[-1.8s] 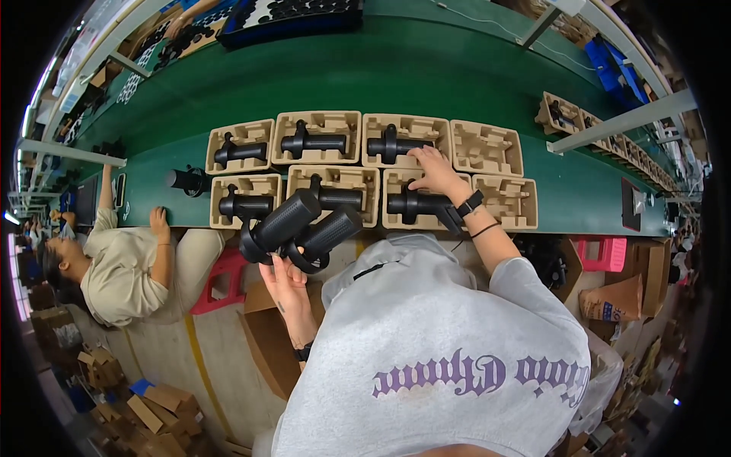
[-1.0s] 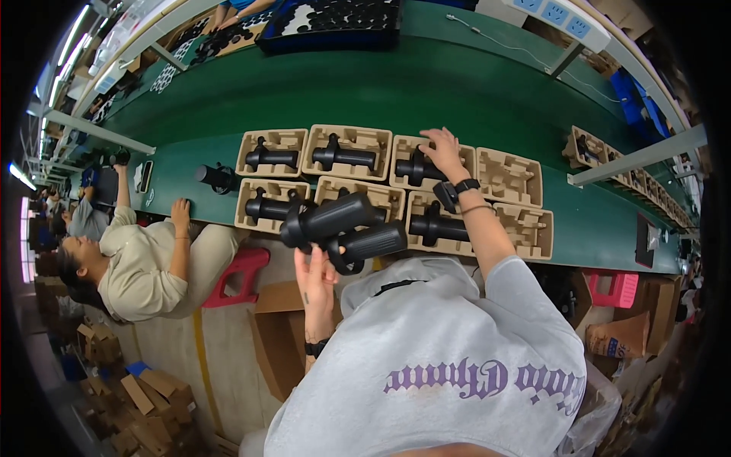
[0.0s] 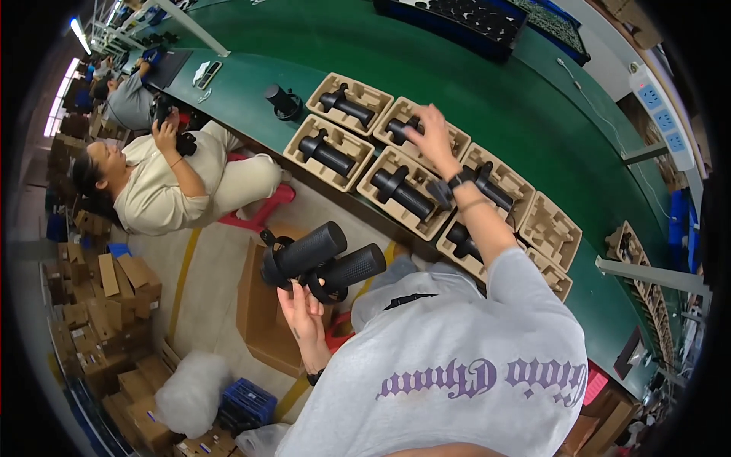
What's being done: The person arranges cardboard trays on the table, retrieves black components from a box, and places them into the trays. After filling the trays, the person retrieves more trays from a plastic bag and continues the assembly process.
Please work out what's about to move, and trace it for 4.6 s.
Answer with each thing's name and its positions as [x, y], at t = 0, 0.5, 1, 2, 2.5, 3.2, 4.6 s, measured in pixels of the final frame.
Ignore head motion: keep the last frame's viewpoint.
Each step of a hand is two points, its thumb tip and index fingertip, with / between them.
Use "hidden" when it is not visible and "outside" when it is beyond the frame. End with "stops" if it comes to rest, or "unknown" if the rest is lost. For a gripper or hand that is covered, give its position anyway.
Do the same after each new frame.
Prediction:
black cylindrical component with ring mount: [304, 254] [426, 211] [605, 295] [532, 312] [534, 297] [525, 273] [523, 282]
black cylindrical component with ring mount: [346, 272] [440, 261] [513, 279] [499, 247] [490, 243] [502, 247] [542, 229]
molded cardboard tray: [548, 275] [548, 275] [555, 306] [525, 281] stops
left hand: [294, 282]/[292, 271] [404, 238]/[401, 224] [496, 259]/[506, 235] [480, 234]/[488, 239] [466, 233]/[474, 236] [477, 234]/[484, 236] [509, 237]/[513, 228]
right hand: [412, 128]/[420, 111] [477, 223]/[458, 207] [603, 331]/[613, 296] [533, 312]/[525, 305] [543, 324]/[551, 300] [526, 284]/[545, 263] [540, 237]/[549, 217]

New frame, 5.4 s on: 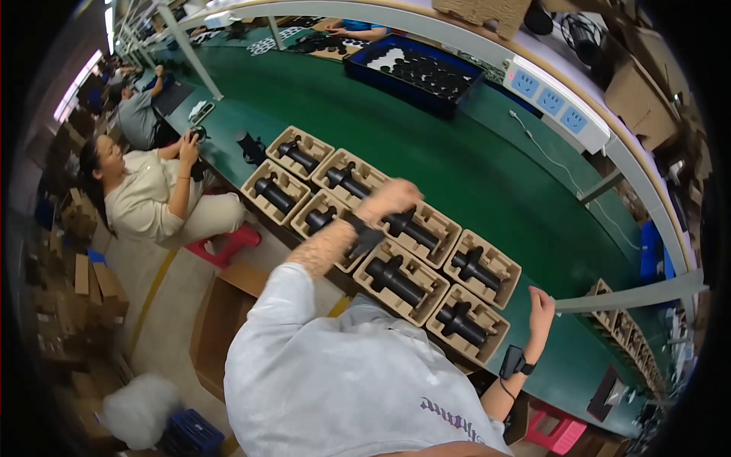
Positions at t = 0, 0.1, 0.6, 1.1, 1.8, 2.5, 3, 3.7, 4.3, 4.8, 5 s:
black cylindrical component with ring mount: [463, 323] [463, 323] [463, 323] [463, 323] [463, 323] [463, 323] [463, 323] [463, 323] [468, 326] [486, 317] [492, 313]
black cylindrical component with ring mount: [476, 270] [476, 270] [482, 275] [511, 228] [506, 212] [499, 212] [476, 202] [366, 134] stops
molded cardboard tray: [299, 152] [299, 152] [295, 154] [326, 126] [332, 128] [339, 123] [316, 113] [243, 102] stops
molded cardboard tray: [352, 179] [352, 179] [348, 190] [384, 160] [388, 154] [391, 149] [363, 140] [277, 104] stops
molded cardboard tray: [418, 230] [418, 230] [412, 230] [452, 201] [452, 188] [442, 190] [418, 171] [313, 117] stops
molded cardboard tray: [482, 268] [483, 266] [484, 272] [516, 227] [508, 211] [502, 211] [479, 200] [370, 135] stops
molded cardboard tray: [275, 192] [275, 192] [275, 192] [275, 192] [275, 192] [275, 192] [275, 192] [271, 187] [269, 201] [276, 189] [280, 176]
molded cardboard tray: [329, 226] [329, 226] [329, 226] [329, 226] [329, 226] [329, 226] [329, 226] [328, 229] [326, 242] [338, 217] [350, 203]
molded cardboard tray: [401, 281] [401, 281] [401, 281] [401, 281] [401, 281] [401, 281] [401, 281] [401, 281] [400, 279] [422, 269] [432, 262]
molded cardboard tray: [467, 324] [467, 324] [467, 324] [467, 324] [467, 324] [467, 324] [467, 324] [467, 324] [468, 322] [487, 313] [498, 312]
left hand: [417, 197]/[413, 199] [365, 172]/[361, 174] [324, 168]/[313, 172] [355, 142]/[343, 147] [361, 143]/[352, 145] [332, 149]/[330, 134] [263, 229]/[261, 220] [297, 216]/[295, 204] [299, 221]/[289, 221] [300, 200]/[289, 200] [307, 187]/[296, 187]
right hand: [531, 287]/[529, 283] [507, 273]/[507, 276] [445, 249]/[466, 242] [489, 218]/[509, 200] [479, 199]/[488, 189] [523, 215]/[528, 216] [499, 216]/[501, 221] [416, 174]/[420, 168] [431, 298]/[442, 306] [465, 293]/[471, 300] [478, 288]/[486, 294]

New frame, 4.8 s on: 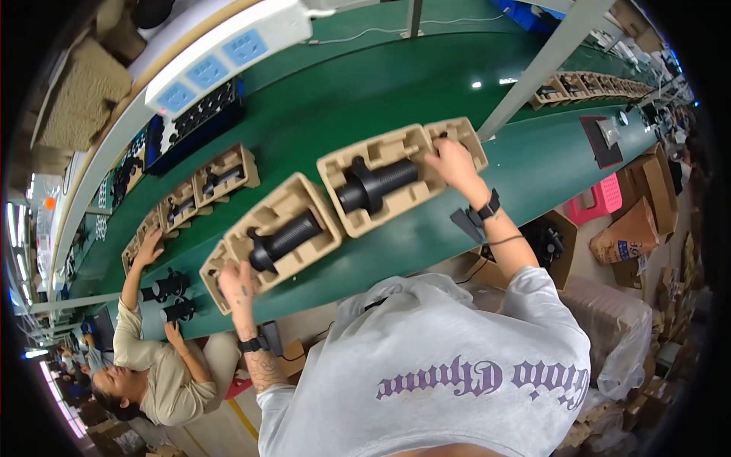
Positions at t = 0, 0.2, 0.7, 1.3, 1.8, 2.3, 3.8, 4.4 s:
black cylindrical component with ring mount: [457, 156] [457, 150] [457, 136] [450, 143] [449, 146] [393, 158] [391, 161] [370, 170]
molded cardboard tray: [223, 278] [213, 268] [217, 229] [241, 223] [241, 234] [252, 235] [203, 255] [204, 256]
molded cardboard tray: [283, 232] [277, 211] [284, 189] [313, 193] [313, 197] [325, 190] [261, 225] [266, 219]
molded cardboard tray: [380, 178] [379, 163] [383, 157] [380, 159] [383, 161] [390, 158] [331, 186] [320, 190]
molded cardboard tray: [457, 146] [463, 137] [460, 134] [446, 138] [443, 139] [444, 134] [388, 158] [370, 165]
left hand: [245, 259]/[239, 271] [237, 244]/[231, 255] [253, 201]/[244, 207] [282, 201]/[273, 205] [285, 206]/[274, 206] [296, 205]/[280, 199] [242, 244]/[230, 243] [239, 320]/[228, 309]
right hand: [427, 155]/[437, 154] [429, 139]/[439, 136] [426, 134]/[430, 132] [421, 142]/[426, 141] [420, 142]/[425, 140] [361, 174]/[368, 149] [362, 172]/[371, 157] [314, 294]/[314, 276]

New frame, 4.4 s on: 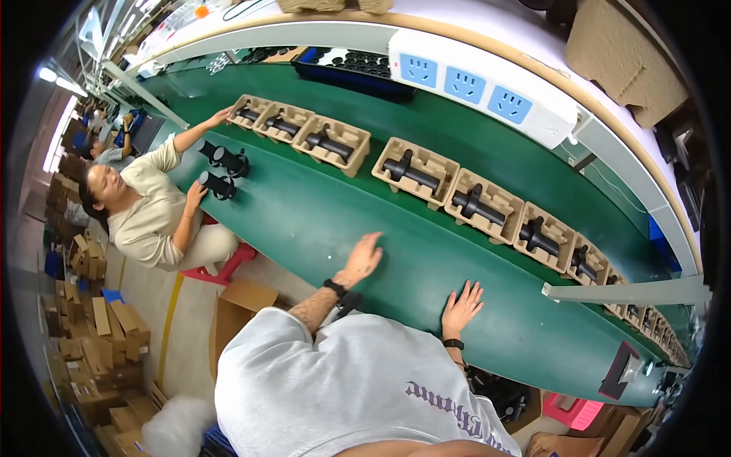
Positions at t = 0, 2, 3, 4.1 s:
left hand: [380, 248]/[380, 231] [500, 344]/[513, 327] [501, 323]/[513, 308] [459, 365]/[475, 366]
right hand: [454, 293]/[470, 281] [368, 442]/[352, 450] [345, 454]/[343, 448] outside

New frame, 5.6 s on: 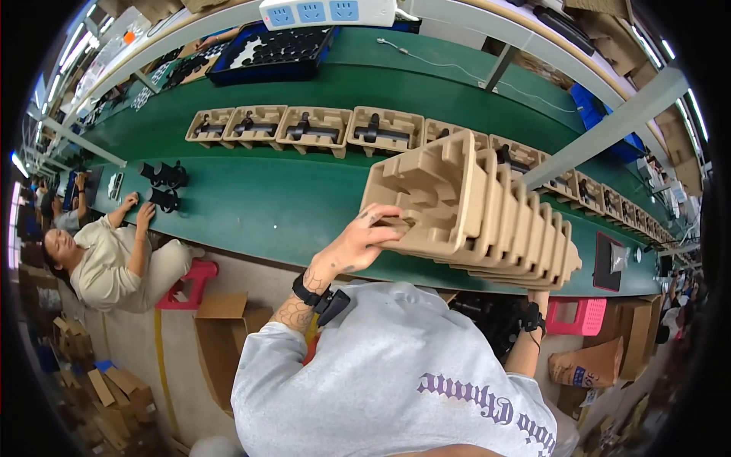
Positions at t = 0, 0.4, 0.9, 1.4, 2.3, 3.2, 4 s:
stack of nested cardboard trays: [474, 215] [458, 228] [456, 220] [441, 215] [417, 207] [417, 207] [434, 212]
molded cardboard tray: hidden hidden hidden hidden [238, 202] [200, 193] [175, 175]
molded cardboard tray: hidden hidden hidden hidden [258, 205] [265, 204] [220, 179]
left hand: [378, 241]/[398, 232] [397, 184]/[394, 186] [371, 205]/[362, 204] [345, 206]/[344, 206] [247, 193]/[249, 194] [242, 202]/[231, 197] [380, 221]/[377, 224]
right hand: [546, 268]/[541, 259] [549, 245]/[535, 251] [489, 225]/[506, 196] [417, 246]/[384, 202] [286, 247]/[265, 197] [312, 248]/[325, 236] [460, 254]/[446, 200]

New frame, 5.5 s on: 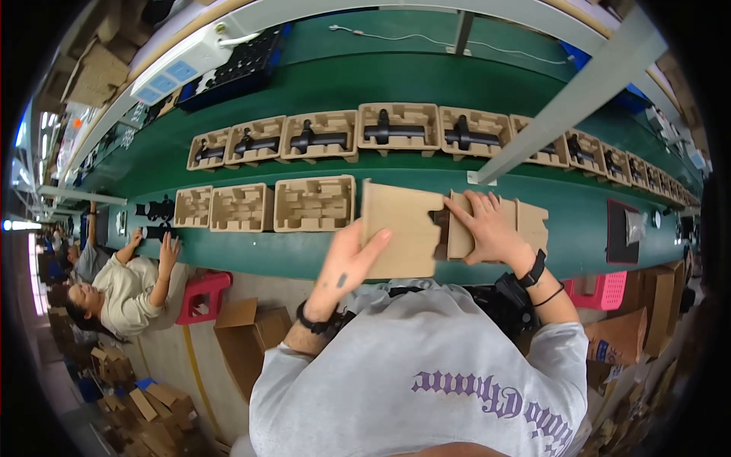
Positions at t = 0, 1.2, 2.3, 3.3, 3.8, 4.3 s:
stack of nested cardboard trays: [497, 228] [455, 228] [435, 218] [435, 218] [429, 215] [469, 226]
molded cardboard tray: [400, 230] [209, 251] stops
molded cardboard tray: hidden [413, 223] [264, 292] [269, 245] [259, 252] [259, 252]
molded cardboard tray: hidden hidden hidden hidden [388, 212] [347, 188]
left hand: [386, 228]/[389, 221] [414, 232]/[417, 223] [295, 298]/[288, 296] [321, 243]/[309, 244] [405, 214]/[410, 206] [397, 191]/[390, 184]
right hand: [470, 256]/[451, 198] [461, 262]/[446, 204] [316, 253]/[319, 249] [357, 254]/[348, 236] [455, 255]/[442, 195] [484, 265]/[479, 209]

